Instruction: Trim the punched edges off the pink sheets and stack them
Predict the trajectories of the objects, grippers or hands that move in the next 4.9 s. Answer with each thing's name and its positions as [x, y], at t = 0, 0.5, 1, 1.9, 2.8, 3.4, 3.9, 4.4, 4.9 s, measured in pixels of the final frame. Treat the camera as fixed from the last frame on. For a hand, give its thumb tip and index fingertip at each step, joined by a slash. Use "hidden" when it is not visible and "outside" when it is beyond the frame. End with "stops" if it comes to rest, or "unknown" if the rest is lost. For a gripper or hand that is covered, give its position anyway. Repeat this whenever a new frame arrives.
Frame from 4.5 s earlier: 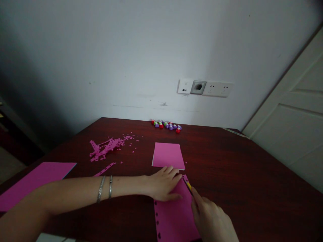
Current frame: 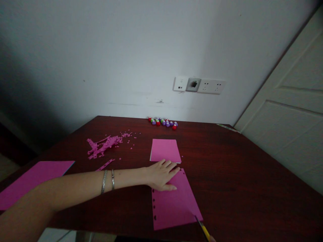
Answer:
pink sheet with punched edges: [174, 198] [175, 198] [174, 196] [174, 196] [174, 196] [174, 195] [175, 195] [172, 193] [171, 163]
yellow utility knife: hidden hidden hidden [165, 151] [112, 154] [111, 151] stops
left hand: [177, 191]/[180, 169] [177, 190]/[180, 169] [185, 167]/[185, 154] [166, 142]/[165, 149] [122, 149]/[116, 148] [128, 142]/[125, 141] [160, 183]/[157, 170] [158, 177]/[152, 167] [169, 143]/[169, 143]

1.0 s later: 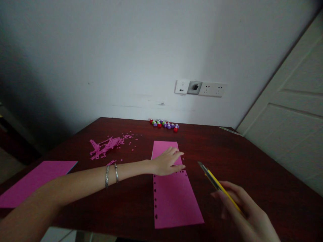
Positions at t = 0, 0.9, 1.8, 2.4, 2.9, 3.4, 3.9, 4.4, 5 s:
pink sheet with punched edges: [175, 198] [175, 198] [175, 198] [175, 197] [176, 197] [173, 195] [171, 164] [170, 161] [167, 158]
yellow utility knife: hidden [167, 153] [114, 154] [114, 151] stops
left hand: [186, 169]/[186, 156] [168, 143]/[166, 150] [124, 150]/[118, 149] [130, 143]/[127, 142] [160, 185]/[158, 172] [159, 178]/[153, 169] [170, 145]/[170, 145] [168, 143]/[168, 145] [172, 144]/[170, 146]

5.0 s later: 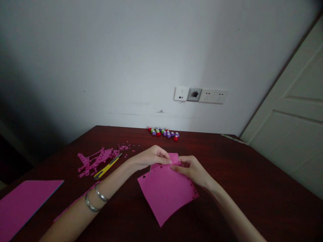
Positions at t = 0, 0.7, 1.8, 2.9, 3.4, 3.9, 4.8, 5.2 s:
pink sheet with punched edges: [167, 190] [172, 199] [173, 163] [170, 158] [172, 170] [166, 168] [169, 172] [166, 164]
left hand: [172, 165]/[170, 167] [172, 168]/[171, 168] [161, 151]/[165, 144] [163, 148]/[167, 141] [167, 158]/[172, 147] [164, 156]/[169, 152] [171, 165]/[171, 154] [169, 161]/[173, 158]
right hand: [171, 167]/[170, 169] [173, 170]/[172, 172] [184, 151]/[183, 145] [184, 152]/[183, 148] [182, 152]/[180, 151] [180, 157]/[176, 152] [182, 156]/[176, 156] [182, 159]/[176, 157]

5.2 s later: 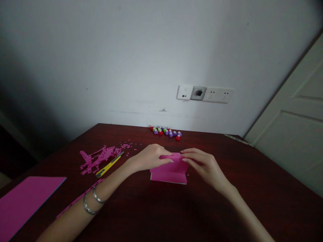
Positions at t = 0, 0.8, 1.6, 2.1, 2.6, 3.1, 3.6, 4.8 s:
pink sheet with punched edges: [170, 165] [174, 172] [176, 172] [172, 180] [167, 172] [167, 172] [163, 178] [165, 181]
left hand: [172, 162]/[176, 158] [171, 160]/[173, 162] [165, 156]/[166, 158] [172, 164]/[174, 166] [165, 157]/[165, 161] [177, 163]/[179, 163] [176, 163]/[180, 163] [179, 164]/[180, 167]
right hand: [186, 160]/[180, 158] [185, 164]/[180, 165] [183, 164]/[179, 164] [179, 168]/[176, 165] [186, 163]/[181, 163] [183, 163]/[179, 161] stops

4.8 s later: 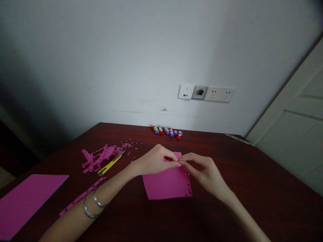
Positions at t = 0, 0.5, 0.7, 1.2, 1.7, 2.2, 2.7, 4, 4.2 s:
pink sheet with punched edges: [167, 180] [179, 162] [181, 167] [181, 164] [179, 163] [178, 159] [175, 160] [177, 166] [178, 166]
left hand: [180, 164]/[181, 167] [168, 143]/[169, 130] [168, 146]/[171, 142] [165, 150]/[169, 144] [167, 149]/[170, 143] [168, 149]/[172, 144] [166, 148]/[169, 142] [169, 154]/[171, 153] [168, 152]/[169, 152]
right hand: [183, 163]/[178, 160] [190, 153]/[190, 142] [190, 154]/[189, 144] [192, 154]/[191, 146] [192, 153]/[189, 149] [191, 153]/[191, 153] [191, 154]/[189, 153] [187, 158]/[184, 159] [187, 159]/[184, 155]

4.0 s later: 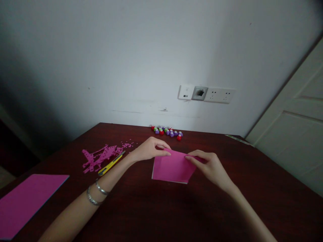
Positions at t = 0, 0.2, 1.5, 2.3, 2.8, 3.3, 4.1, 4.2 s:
pink sheet with punched edges: [177, 166] [178, 166] [181, 188] [174, 191] [174, 185] [180, 195] [172, 207] [172, 206]
left hand: [170, 154]/[172, 153] [168, 152]/[170, 152] [178, 161]/[178, 161] [177, 157]/[174, 159] [176, 151]/[176, 154] [165, 170]/[163, 173] [136, 155]/[136, 152] [131, 154]/[130, 150]
right hand: [188, 158]/[185, 159] [187, 159]/[185, 155] [182, 163]/[180, 167] [176, 158]/[177, 166] [179, 156]/[178, 162] [190, 170]/[189, 173] [185, 190]/[186, 177] [185, 189]/[187, 176]

